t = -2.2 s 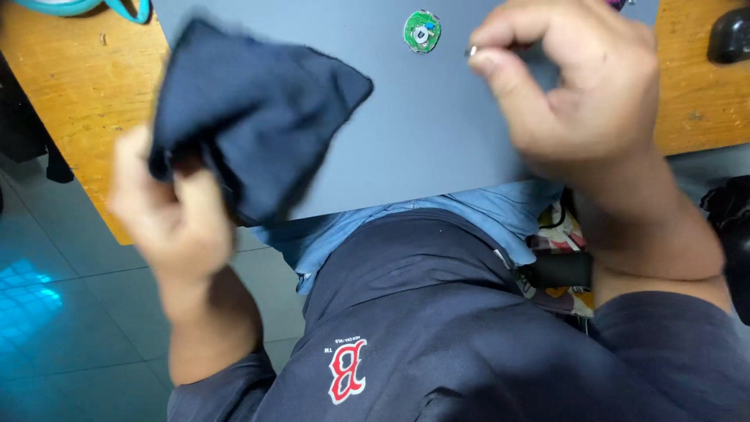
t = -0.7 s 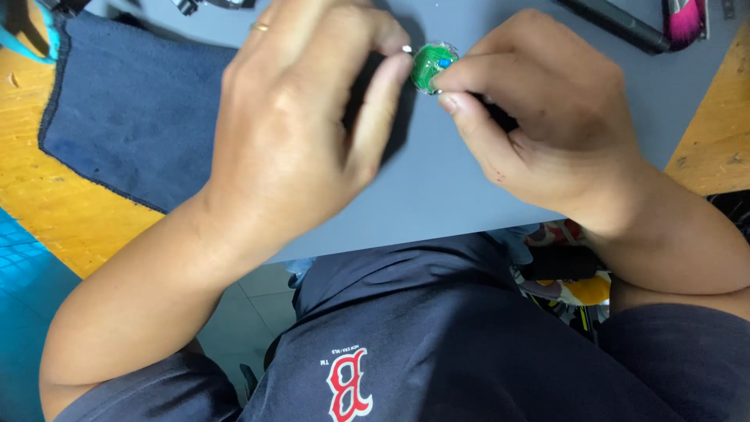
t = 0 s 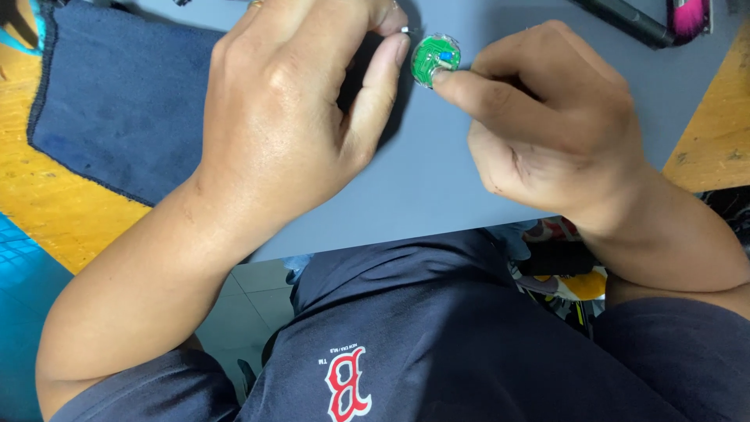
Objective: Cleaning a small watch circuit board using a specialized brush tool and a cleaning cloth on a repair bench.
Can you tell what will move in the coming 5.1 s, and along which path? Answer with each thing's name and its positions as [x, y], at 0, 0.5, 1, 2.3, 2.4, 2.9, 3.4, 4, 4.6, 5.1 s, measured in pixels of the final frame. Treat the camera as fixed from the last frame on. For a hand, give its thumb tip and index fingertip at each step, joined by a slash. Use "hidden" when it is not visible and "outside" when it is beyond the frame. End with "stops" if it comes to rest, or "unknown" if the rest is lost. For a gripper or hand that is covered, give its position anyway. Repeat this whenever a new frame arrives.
round green watch circuit board: [436, 61] [433, 60] [433, 60] [434, 61] [434, 63] [434, 61] [446, 56] [454, 55] stops
silver button cell battery: [404, 30] [404, 31] [454, 109] [443, 78] [442, 78] [446, 78] hidden hidden hidden hidden
left hand: [390, 31]/[383, 42] [389, 35]/[384, 45] [449, 117]/[439, 130] [420, 83]/[389, 80] [421, 82]/[388, 83] [428, 65]/[423, 66] [444, 58]/[443, 62] [438, 56]/[445, 68] stops
right hand: [504, 78]/[439, 84] [500, 66]/[449, 71] [467, 104]/[475, 103] [457, 71]/[466, 81] [457, 67]/[467, 81] [456, 74]/[468, 84] [494, 66]/[501, 57] [493, 77]/[499, 70] [487, 79]/[492, 58] [488, 80]/[491, 63]

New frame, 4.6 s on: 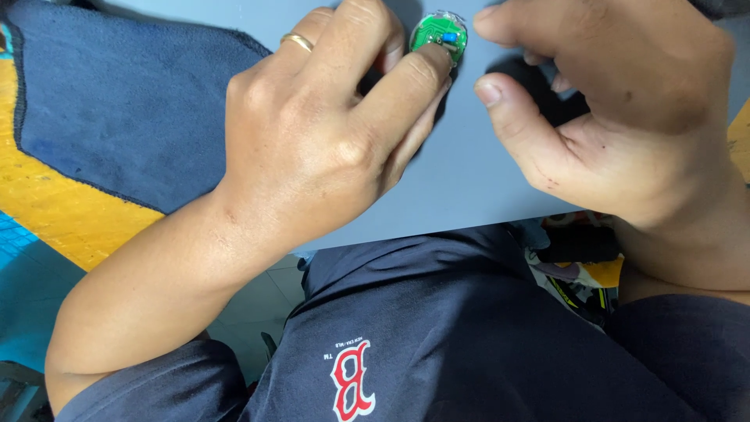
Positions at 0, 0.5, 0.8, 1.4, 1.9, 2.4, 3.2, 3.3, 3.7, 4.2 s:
round green watch circuit board: [439, 41] [442, 41] [444, 44] [397, 91] [391, 120] [436, 90] [396, 73] [394, 72] [373, 78] [362, 83]
silver button cell battery: hidden hidden hidden [413, 100] [408, 126] [439, 108] [408, 89] [406, 89] [386, 96] [376, 102]
left hand: [424, 40]/[429, 56] [425, 45]/[435, 53] [439, 49]/[438, 52] [438, 141]/[374, 144] [413, 144]/[363, 152] [395, 92]/[393, 35] [385, 90]/[338, 126] [387, 91]/[337, 120] [384, 91]/[328, 131] [384, 113]/[337, 138]
right hand: [491, 60]/[497, 35] [493, 61]/[496, 40] [496, 66]/[500, 43] [592, 7]/outside outside unknown

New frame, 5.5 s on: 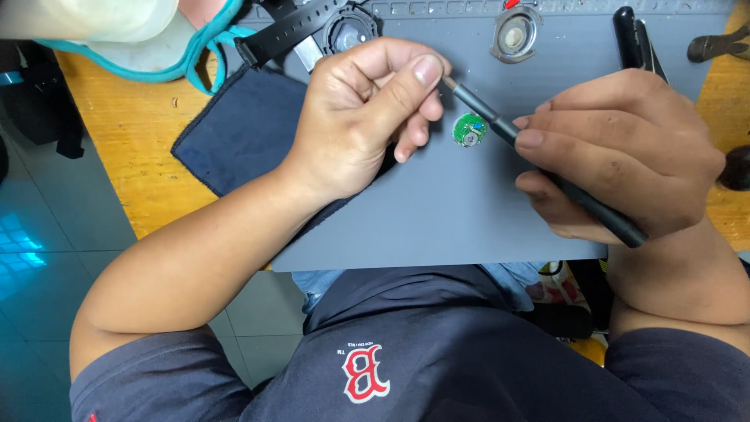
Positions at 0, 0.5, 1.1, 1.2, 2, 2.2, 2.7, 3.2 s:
round green watch circuit board: [470, 130] [470, 130] [470, 130] [470, 130] [470, 130] [474, 132] [482, 136] [489, 140]
dark gray precision screwdriver: [545, 164] [590, 174] [578, 172] [578, 174] [581, 178] [573, 176] [635, 140] [637, 135]
left hand: [430, 66]/[448, 76] [411, 56]/[433, 92] [434, 85]/[450, 89] [435, 84]/[453, 93] [441, 85]/[444, 108] [459, 141]/[479, 149] [427, 149]/[505, 106] [442, 131]/[509, 102]
right hand: [528, 171]/[529, 139] [572, 201]/[573, 153] [559, 189]/[559, 150] [561, 196]/[558, 153] [557, 200]/[559, 154] [555, 197]/[555, 147] [615, 157]/[618, 100] [617, 154]/[622, 99]

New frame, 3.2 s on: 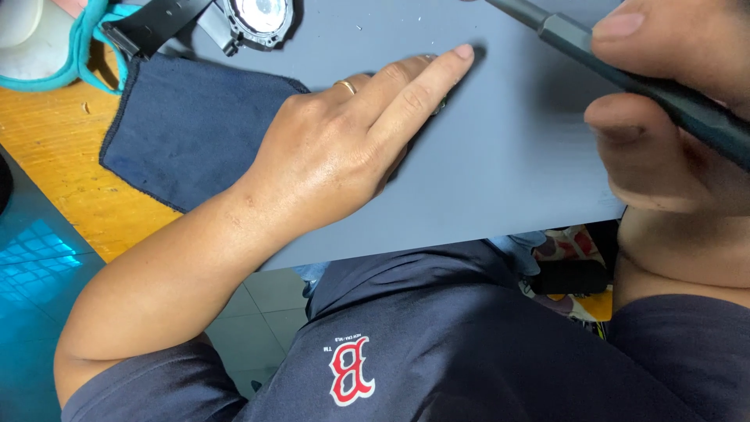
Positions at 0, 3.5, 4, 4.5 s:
round green watch circuit board: [439, 105] [448, 72] stops
dark gray precision screwdriver: [633, 76] hidden hidden [557, 131]
left hand: [383, 101]/[457, 52] [421, 90]/[445, 69] [422, 92]/[447, 74] [436, 91]/[446, 74]

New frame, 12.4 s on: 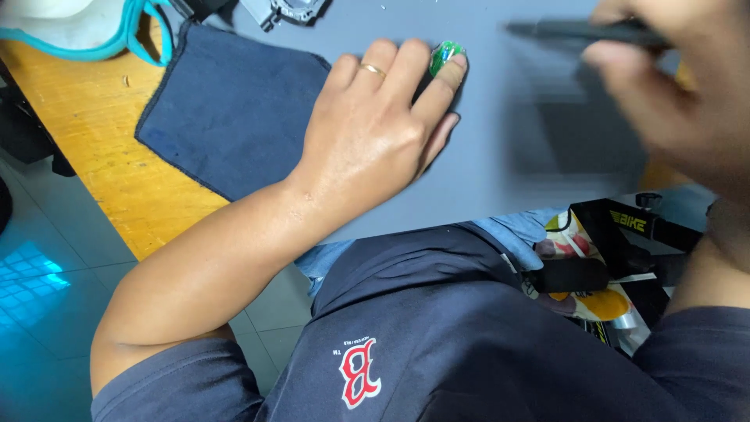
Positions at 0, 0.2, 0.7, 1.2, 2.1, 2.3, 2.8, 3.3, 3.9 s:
round green watch circuit board: [448, 60] [448, 57] [422, 35] stops
dark gray precision screwdriver: [592, 30] [584, 59] outside outside [576, 73] [595, 79] [604, 93] [605, 92] [607, 75]
left hand: [451, 106]/[455, 57] [454, 104]/[459, 55] outside/[367, 32] outside/[346, 44] [392, 2]/[427, 16] [399, 22]/[440, 28] [408, 25]/[445, 36] [415, 31]/[449, 41] [428, 50]/[457, 55]
right hand: [580, 52]/[600, 64] [528, 75]/[563, 56] outside outside [598, 117]/[593, 80] [665, 134]/[638, 79] [694, 155]/[650, 93] [701, 144]/[644, 92] [712, 101]/[645, 67]

